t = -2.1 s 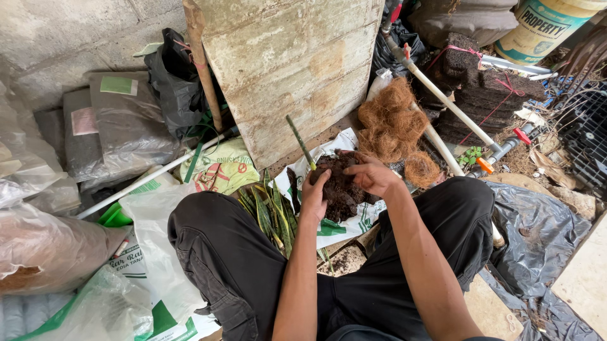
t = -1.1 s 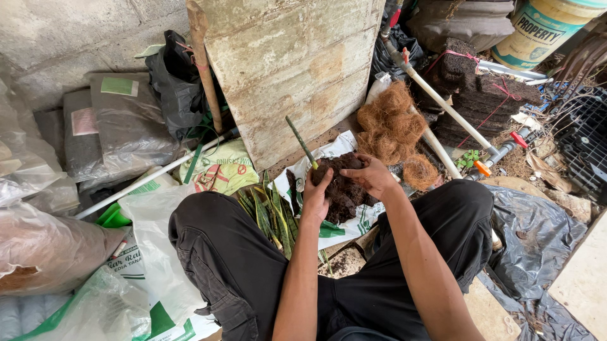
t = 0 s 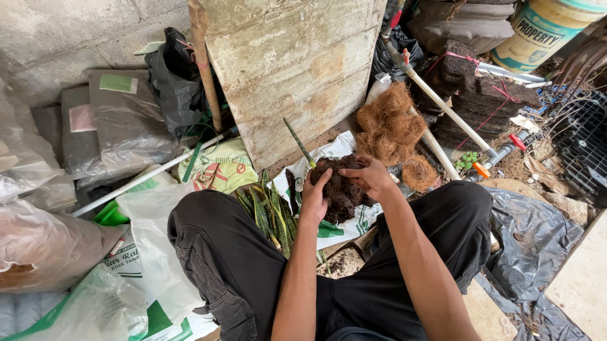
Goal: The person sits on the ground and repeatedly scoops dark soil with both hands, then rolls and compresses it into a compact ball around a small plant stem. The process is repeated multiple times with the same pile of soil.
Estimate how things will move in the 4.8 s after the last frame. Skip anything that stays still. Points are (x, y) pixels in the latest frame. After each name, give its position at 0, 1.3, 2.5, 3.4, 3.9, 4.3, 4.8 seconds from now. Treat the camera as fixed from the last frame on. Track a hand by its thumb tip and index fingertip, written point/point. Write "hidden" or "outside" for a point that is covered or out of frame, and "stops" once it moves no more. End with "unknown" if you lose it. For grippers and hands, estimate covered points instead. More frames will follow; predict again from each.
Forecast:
left hand: (331, 172)/(325, 165) (338, 176)/(325, 164) (337, 172)/(313, 169) (320, 166)/(311, 165) (327, 171)/(313, 164) (331, 174)/(310, 168) (337, 179)/(321, 162)
right hand: (345, 171)/(353, 156) (345, 171)/(348, 159) (342, 177)/(351, 160) (336, 177)/(344, 161) (348, 171)/(349, 159) (339, 179)/(342, 163) (345, 171)/(347, 160)

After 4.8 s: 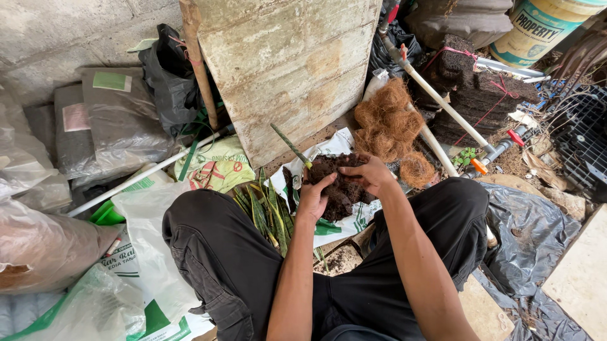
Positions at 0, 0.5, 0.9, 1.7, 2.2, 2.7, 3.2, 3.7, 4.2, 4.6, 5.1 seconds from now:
left hand: (334, 177)/(318, 161) (330, 174)/(319, 162) (335, 173)/(318, 159) (328, 167)/(316, 162) (324, 164)/(312, 159) (330, 167)/(319, 158) (324, 166)/(321, 161) stops
right hand: (343, 169)/(344, 158) (339, 169)/(341, 158) (342, 162)/(343, 159) (332, 179)/(346, 161) (330, 183)/(341, 164) (333, 181)/(336, 165) (348, 162)/(347, 155) (337, 167)/(334, 164) (336, 170)/(334, 167) (339, 173)/(337, 168) (338, 177)/(338, 172)

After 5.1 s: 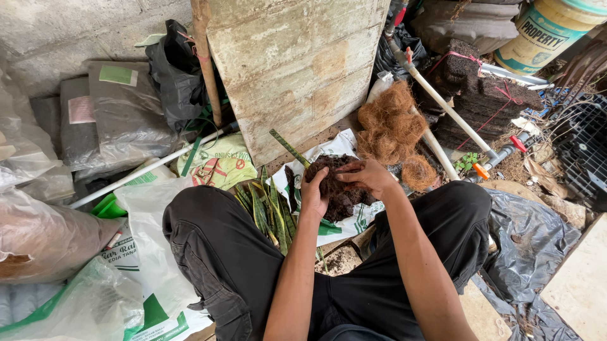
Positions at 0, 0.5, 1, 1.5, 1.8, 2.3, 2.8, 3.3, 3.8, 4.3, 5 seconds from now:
left hand: (327, 169)/(319, 163) (333, 176)/(320, 164) (335, 177)/(323, 162) (331, 168)/(326, 165) (324, 169)/(317, 166) (323, 167)/(314, 164) (329, 169)/(322, 169) (325, 165)/(319, 164) (324, 168)/(320, 167) (306, 161)/(314, 159) (318, 164)/(300, 170)
right hand: (340, 177)/(340, 173) (341, 178)/(342, 170) (342, 169)/(342, 161) (338, 172)/(336, 168) (339, 175)/(335, 165) (340, 181)/(336, 168) (336, 189)/(335, 176) (336, 186)/(335, 174) (335, 187)/(333, 174) (335, 180)/(329, 169) (335, 177)/(332, 168)

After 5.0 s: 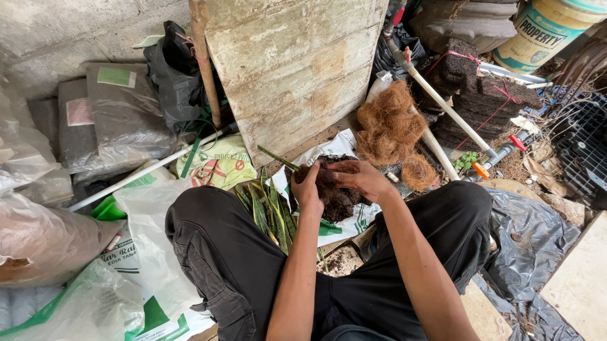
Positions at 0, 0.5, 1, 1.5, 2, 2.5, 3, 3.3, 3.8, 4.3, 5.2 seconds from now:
soil ball with green plant stem: (319, 178) (321, 175) (325, 170) (326, 170) (328, 170) (330, 169) (329, 169) (323, 176) (328, 177) stops
left hand: (318, 164)/(300, 170) (320, 161)/(291, 178) (332, 167)/(301, 168) (332, 168)/(298, 177) (337, 170)/(305, 168) (340, 174)/(318, 161) (332, 167)/(306, 168) (315, 162)/(314, 164) (330, 167)/(324, 168) (326, 168)/(320, 167) (330, 172)/(325, 167)
right hand: (334, 176)/(331, 168) (335, 180)/(334, 170) (341, 173)/(344, 164) (340, 173)/(340, 162) (347, 170)/(348, 163) (350, 165)/(351, 159) (350, 161)/(349, 158) (333, 173)/(334, 167) (335, 173)/(336, 169) (336, 170)/(337, 168) (343, 166)/(343, 162)

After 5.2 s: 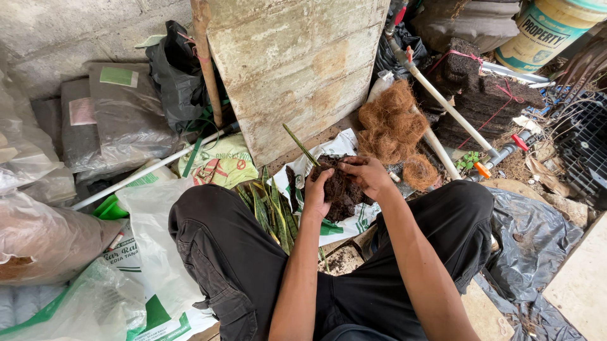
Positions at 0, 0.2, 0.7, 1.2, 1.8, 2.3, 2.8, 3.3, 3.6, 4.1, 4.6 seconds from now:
soil ball with green plant stem: (331, 176) (329, 175) (335, 172) (340, 173) (341, 172) (340, 175) (343, 174) (351, 168) (347, 169) (344, 165) (340, 173)
left hand: (332, 171)/(326, 167) (328, 167)/(325, 164) (307, 164)/(329, 161) (321, 161)/(320, 152) (349, 166)/(341, 162) (335, 161)/(330, 161) (336, 169)/(338, 160) (358, 180)/(337, 151) (361, 177)/(338, 158) (328, 166)/(330, 156) (356, 178)/(340, 160)
right hand: (344, 165)/(345, 162) (342, 167)/(340, 162) (324, 170)/(331, 165) (333, 164)/(334, 162) (345, 159)/(340, 162) (346, 160)/(337, 160) (348, 156)/(338, 158) (364, 148)/(344, 152) (356, 152)/(342, 157) (357, 153)/(335, 147) (348, 156)/(337, 159)

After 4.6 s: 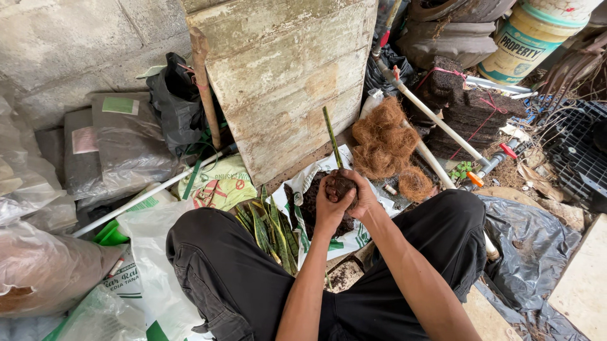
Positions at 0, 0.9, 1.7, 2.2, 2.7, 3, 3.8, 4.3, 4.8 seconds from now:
left hand: (356, 191)/(339, 175) (357, 194)/(339, 175) (371, 204)/(338, 166) (341, 188)/(327, 164) (363, 195)/(343, 169) (325, 181)/(328, 169) (330, 185)/(329, 167) (369, 199)/(346, 170) (362, 200)/(337, 163)
right hand: (347, 170)/(336, 173) (346, 172)/(337, 174) (355, 166)/(341, 169) (359, 170)/(340, 159) (350, 171)/(343, 169) (355, 170)/(341, 154) (352, 169)/(339, 159) (351, 171)/(346, 171) (358, 164)/(342, 167)

